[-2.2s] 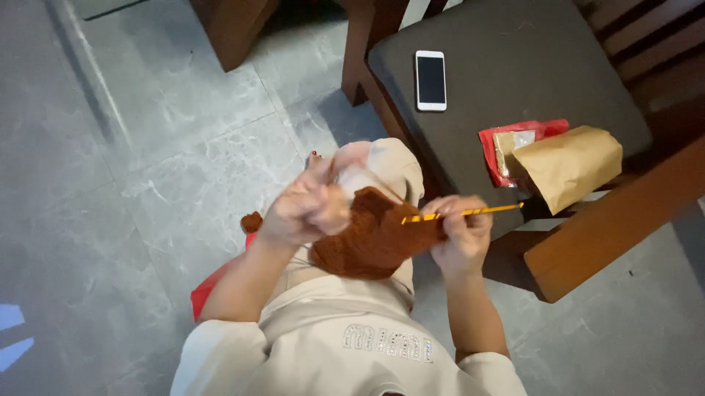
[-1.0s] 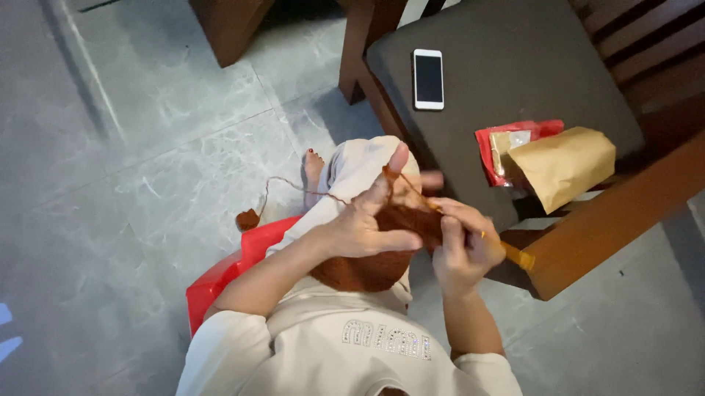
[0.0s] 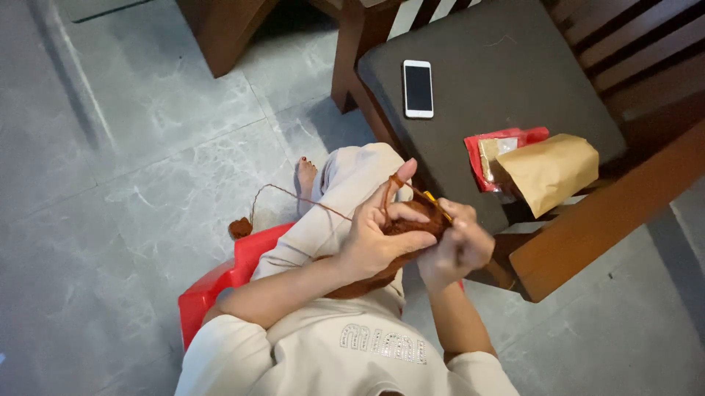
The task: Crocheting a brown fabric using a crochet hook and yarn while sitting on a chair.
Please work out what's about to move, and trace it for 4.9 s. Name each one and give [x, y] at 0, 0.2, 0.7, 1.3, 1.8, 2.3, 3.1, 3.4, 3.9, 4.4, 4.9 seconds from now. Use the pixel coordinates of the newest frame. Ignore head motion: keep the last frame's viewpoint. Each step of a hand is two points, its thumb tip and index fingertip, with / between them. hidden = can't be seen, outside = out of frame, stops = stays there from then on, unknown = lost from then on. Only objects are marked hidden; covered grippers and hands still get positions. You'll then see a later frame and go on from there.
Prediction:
gold crochet hook: [454, 222] [455, 209] [465, 205] [428, 235] [485, 262] [460, 236] [478, 250] [450, 243] [435, 238] [491, 242] [492, 235]
brown crocheted fabric: [380, 255] [373, 261] [349, 246] [369, 261] [362, 259] [363, 259] [378, 259] [376, 262] [372, 255] [370, 265] [366, 269]
left hand: [433, 238]/[409, 159] [428, 238]/[411, 164] [404, 231]/[413, 185] [418, 224]/[414, 174] [411, 239]/[419, 188] [423, 234]/[425, 193] [440, 243]/[390, 140] [432, 232]/[378, 143] [430, 231]/[401, 150] [424, 242]/[392, 144] [419, 242]/[411, 149]
right hand: [458, 234]/[458, 227] [465, 210]/[453, 206] [459, 205]/[451, 209] [415, 231]/[423, 239] [464, 255]/[455, 246] [441, 227]/[438, 223] [453, 233]/[451, 231] [441, 246]/[437, 236] [427, 242]/[429, 243] [483, 240]/[470, 233] [486, 236]/[473, 236]

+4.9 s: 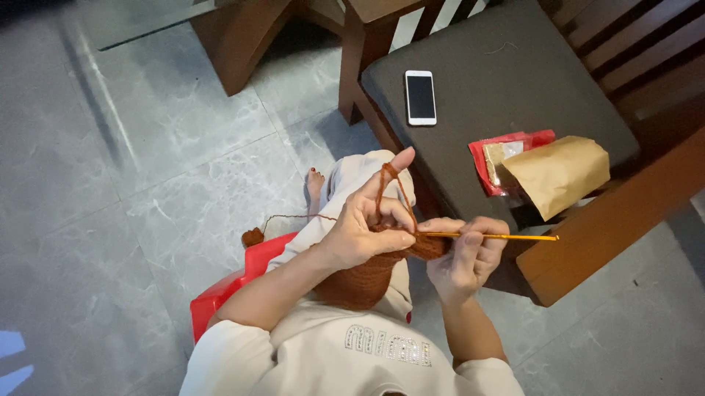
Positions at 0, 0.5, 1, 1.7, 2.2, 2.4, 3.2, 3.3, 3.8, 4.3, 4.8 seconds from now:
gold crochet hook: [487, 235] [463, 234] [454, 244] [484, 260] [483, 237] [478, 230] [460, 238] [433, 247] [465, 215] [472, 212] [467, 249]
brown crocheted fabric: [363, 272] [371, 267] [368, 274] [358, 269] [349, 271] [352, 273] [361, 254] [360, 254] [369, 268] [364, 262] [352, 256]
left hand: [414, 244]/[404, 154] [422, 229]/[397, 153] [425, 239]/[399, 154] [416, 238]/[404, 157] [396, 246]/[429, 182] [399, 248]/[431, 192] [413, 226]/[398, 155] [416, 228]/[400, 154] [418, 243]/[412, 162] [409, 241]/[413, 175] [405, 241]/[415, 185]
right hand: [481, 236]/[469, 238] [446, 228]/[443, 225] [434, 242]/[435, 234] [470, 256]/[458, 244] [472, 239]/[461, 239] [473, 232]/[463, 234] [438, 220]/[432, 224] [432, 231]/[425, 233] [471, 214]/[455, 212] [475, 212]/[461, 215] [454, 243]/[448, 242]

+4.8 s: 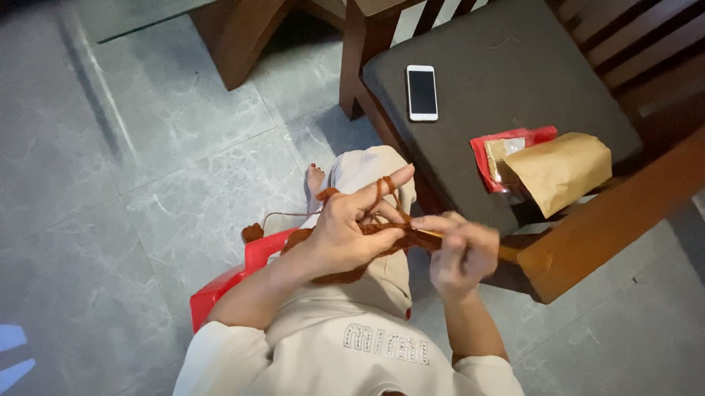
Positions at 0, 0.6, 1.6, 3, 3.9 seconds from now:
gold crochet hook: [467, 244] [464, 259] [463, 246] [477, 243] [449, 238]
brown crocheted fabric: [350, 251] [362, 268] [366, 267] [363, 262] [364, 271]
left hand: [405, 236]/[415, 179] [417, 247]/[416, 164] [426, 234]/[431, 173] [413, 242]/[402, 149] [415, 240]/[416, 164]
right hand: [454, 238]/[448, 237] [440, 260]/[438, 248] [448, 236]/[442, 232] [475, 245]/[464, 240] [443, 234]/[446, 232]

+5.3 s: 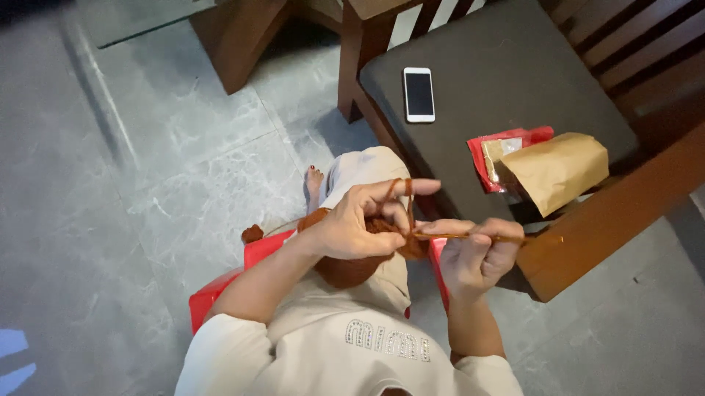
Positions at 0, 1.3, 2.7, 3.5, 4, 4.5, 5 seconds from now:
gold crochet hook: [487, 236] [478, 220] [465, 205] [466, 228] [461, 218] [469, 218] [441, 251]
brown crocheted fabric: [352, 260] [354, 273] [360, 269] [354, 276] [353, 273] [372, 255] [371, 268]
left hand: [406, 240]/[431, 183] [408, 247]/[436, 205] [413, 227]/[410, 152] [394, 243]/[435, 195] [400, 245]/[426, 180] [424, 226]/[397, 146] [416, 224]/[399, 146]
right hand: [484, 237]/[477, 235] [486, 221]/[475, 225] [463, 201]/[459, 202] [460, 230]/[457, 225] [458, 217]/[457, 216] [455, 212]/[453, 215] [424, 238]/[435, 242]

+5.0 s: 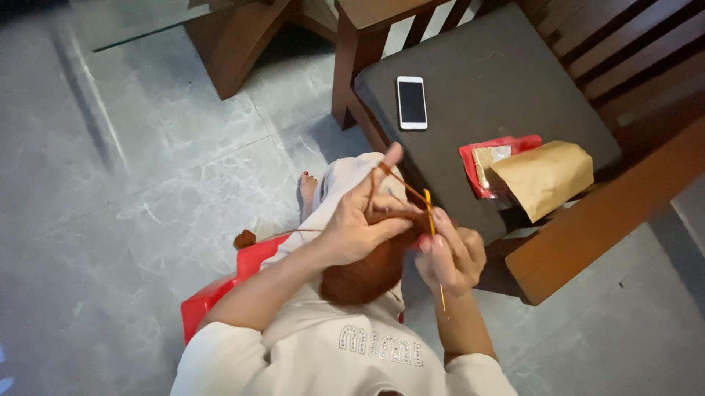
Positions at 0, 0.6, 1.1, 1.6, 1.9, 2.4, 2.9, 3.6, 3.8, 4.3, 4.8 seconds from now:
gold crochet hook: [436, 251] [471, 220] [475, 223] [476, 260] [437, 259] [486, 262] [454, 240] [454, 224] [455, 249] [456, 234] [482, 253]
brown crocheted fabric: [368, 268] [362, 261] [358, 258] [353, 233] [368, 261] [363, 262] [372, 266] [362, 273] [367, 268] [367, 270] [361, 265]
left hand: [411, 225]/[395, 148] [411, 235]/[416, 164] [405, 239]/[416, 179] [403, 224]/[413, 206] [418, 232]/[410, 166] [407, 236]/[415, 172] [418, 232]/[420, 181] [402, 260]/[393, 143] [422, 238]/[391, 144] [417, 250]/[402, 155] [414, 249]/[409, 159]
right hand: [419, 238]/[431, 242] [481, 219]/[468, 218] [478, 220]/[468, 222] [447, 246]/[435, 242] [417, 252]/[426, 255] [470, 264]/[451, 252] [443, 237]/[442, 235] [449, 220]/[449, 223] [437, 241]/[438, 238] [453, 237]/[448, 233] [479, 252]/[468, 247]

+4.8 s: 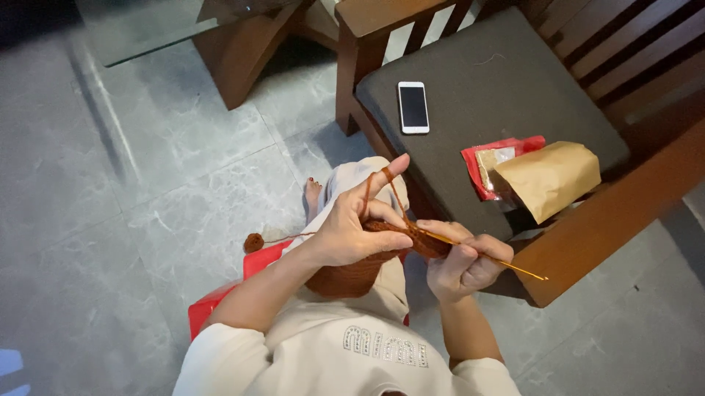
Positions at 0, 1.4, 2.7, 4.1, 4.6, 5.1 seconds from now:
gold crochet hook: [479, 253] [479, 227] [444, 232] [478, 232] [437, 236] [457, 236]
brown crocheted fabric: [359, 266] [362, 263] [375, 279] [352, 278] [371, 272] [366, 277]
left hand: [412, 250]/[406, 162] [410, 235]/[418, 187] [422, 241]/[406, 166] [403, 244]/[424, 193] [418, 243]/[403, 168] [415, 238]/[402, 172]
right hand: [476, 252]/[466, 248] [480, 226]/[473, 232] [436, 236]/[442, 234] [478, 235]/[477, 235] [423, 237]/[439, 239] [452, 237]/[454, 237]

